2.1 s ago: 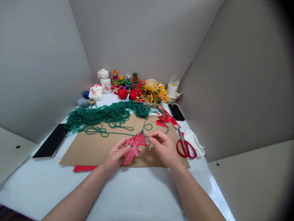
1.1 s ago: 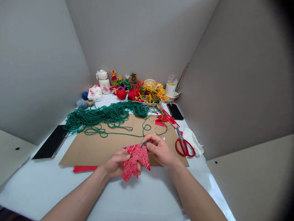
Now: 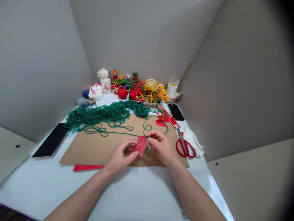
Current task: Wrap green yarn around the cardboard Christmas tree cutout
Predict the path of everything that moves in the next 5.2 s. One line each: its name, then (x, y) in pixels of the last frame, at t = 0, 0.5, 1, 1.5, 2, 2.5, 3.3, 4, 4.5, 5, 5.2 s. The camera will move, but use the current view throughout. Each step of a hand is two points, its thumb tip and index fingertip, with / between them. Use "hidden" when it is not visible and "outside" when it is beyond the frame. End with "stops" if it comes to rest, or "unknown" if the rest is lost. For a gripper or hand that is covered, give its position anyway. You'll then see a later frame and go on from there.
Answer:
cardboard Christmas tree cutout: (141, 145) (139, 144) (138, 149) (137, 151) stops
left hand: (137, 151)/(139, 146) (137, 150)/(139, 146) (138, 152)/(141, 149) (135, 153)/(141, 156) (137, 154)/(142, 149) (137, 155)/(141, 150) (136, 156)/(141, 157) (137, 156)/(142, 153) (137, 155)/(142, 155) (136, 153)/(140, 152) (136, 153)/(140, 152)
right hand: (148, 139)/(147, 137) (147, 139)/(146, 135) (147, 138)/(148, 139) (148, 138)/(148, 140) (146, 142)/(147, 138) (148, 141)/(150, 143) (149, 143)/(147, 140) (148, 142)/(148, 142) (148, 140)/(148, 142) (146, 143)/(145, 138) (147, 141)/(146, 139)

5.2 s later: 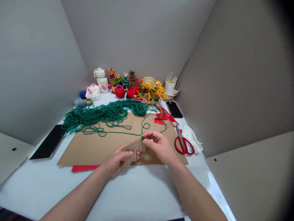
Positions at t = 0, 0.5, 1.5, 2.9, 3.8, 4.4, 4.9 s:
cardboard Christmas tree cutout: (134, 152) (134, 152) (133, 152) (134, 158) (133, 163) (136, 149) (133, 147)
green yarn strand: (142, 138) (143, 137) (142, 137) (143, 143) (145, 144) (143, 135) (141, 133)
left hand: (133, 152)/(138, 151) (134, 153)/(138, 153) (131, 153)/(139, 153) (130, 156)/(137, 167) (130, 150)/(139, 156) (133, 152)/(139, 149) (130, 149)/(137, 149)
right hand: (144, 140)/(143, 138) (145, 139)/(144, 140) (150, 134)/(142, 134) (145, 146)/(142, 141) (148, 142)/(147, 144) (148, 136)/(144, 135) (146, 139)/(146, 140)

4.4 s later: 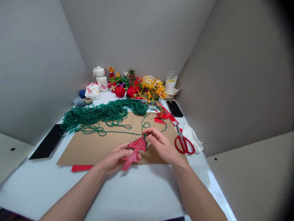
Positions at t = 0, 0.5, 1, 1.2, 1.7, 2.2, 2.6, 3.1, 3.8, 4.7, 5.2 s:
cardboard Christmas tree cutout: (136, 149) (134, 147) (135, 150) (136, 152) (136, 155) (135, 161) (137, 155) stops
green yarn strand: (144, 134) (142, 133) (141, 135) (142, 136) (143, 139) (143, 143) (144, 137) (143, 135) (144, 138) stops
left hand: (133, 151)/(139, 148) (130, 148)/(137, 149) (130, 150)/(138, 151) (131, 150)/(139, 152) (132, 152)/(138, 157) (133, 157)/(136, 165) (133, 150)/(142, 150) (136, 153)/(142, 152) (135, 154)/(142, 154) (138, 157)/(143, 153) (138, 156)/(143, 151)
right hand: (149, 136)/(144, 134) (147, 138)/(146, 140) (149, 138)/(146, 139) (147, 138)/(145, 139) (146, 141)/(143, 137) (143, 144)/(141, 144) (145, 140)/(145, 141) (143, 137)/(143, 139) (147, 135)/(146, 136) (146, 141)/(147, 141) (147, 138)/(146, 137)

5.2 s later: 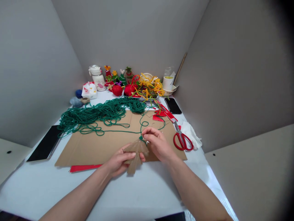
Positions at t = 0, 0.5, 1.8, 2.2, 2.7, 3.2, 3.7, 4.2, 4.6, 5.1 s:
left hand: (136, 155)/(141, 149) (136, 154)/(140, 148) (134, 152)/(139, 143) (136, 153)/(140, 146) (134, 151)/(138, 144) (135, 153)/(138, 144) (136, 154)/(137, 145) (135, 153)/(138, 144) (136, 153)/(137, 144) (133, 150)/(135, 141)

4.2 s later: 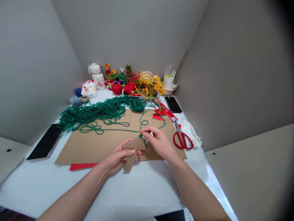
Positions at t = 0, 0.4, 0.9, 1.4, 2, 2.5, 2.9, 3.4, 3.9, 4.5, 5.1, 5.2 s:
cardboard Christmas tree cutout: (134, 150) (134, 151) (132, 148) (132, 147) (132, 149) (132, 150) (132, 155) (131, 160) (131, 153) (134, 146) stops
green yarn strand: (141, 136) (141, 137) (138, 133) (138, 133) (138, 134) (137, 134) (138, 139) (140, 145) (140, 139) (140, 133) stops
left hand: (135, 151)/(137, 143) (135, 152)/(137, 142) (132, 149)/(134, 140) (133, 148)/(131, 130) (134, 151)/(135, 134) (132, 151)/(134, 134) (129, 158)/(137, 139) (130, 160)/(140, 143) (130, 152)/(137, 136) (135, 148)/(135, 133) stops
right hand: (145, 133)/(141, 134) (143, 135)/(140, 138) (142, 136)/(140, 135) (142, 135)/(142, 137) (141, 136)/(140, 135) (142, 136)/(141, 138) (141, 142)/(141, 143) (142, 145)/(140, 146) (143, 142)/(139, 140) (141, 136)/(141, 136) stops

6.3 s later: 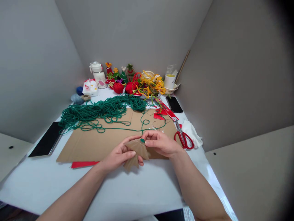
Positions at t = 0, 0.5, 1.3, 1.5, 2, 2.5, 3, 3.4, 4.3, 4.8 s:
cardboard Christmas tree cutout: (136, 152) (136, 147) (136, 144) (136, 144) (135, 143) (134, 147) (134, 156) (133, 153) (135, 154) (131, 153)
green yarn strand: (142, 140) (141, 133) (143, 130) (143, 130) (143, 129) (143, 131) (145, 142) (145, 139) (143, 138) (140, 138)
left hand: (135, 152)/(140, 137) (136, 148)/(137, 134) (132, 141)/(136, 142) (132, 143)/(136, 142) (130, 143)/(135, 140) (130, 144)/(137, 146) (131, 152)/(137, 154) (130, 149)/(137, 153) (133, 147)/(141, 155) (131, 151)/(135, 151)
right hand: (145, 144)/(143, 141) (143, 136)/(143, 136) (145, 131)/(145, 134) (145, 131)/(145, 134) (146, 130)/(144, 130) (146, 133)/(145, 133) (145, 138)/(141, 136) (147, 143)/(142, 137) (149, 140)/(147, 142) (147, 141)/(146, 142)

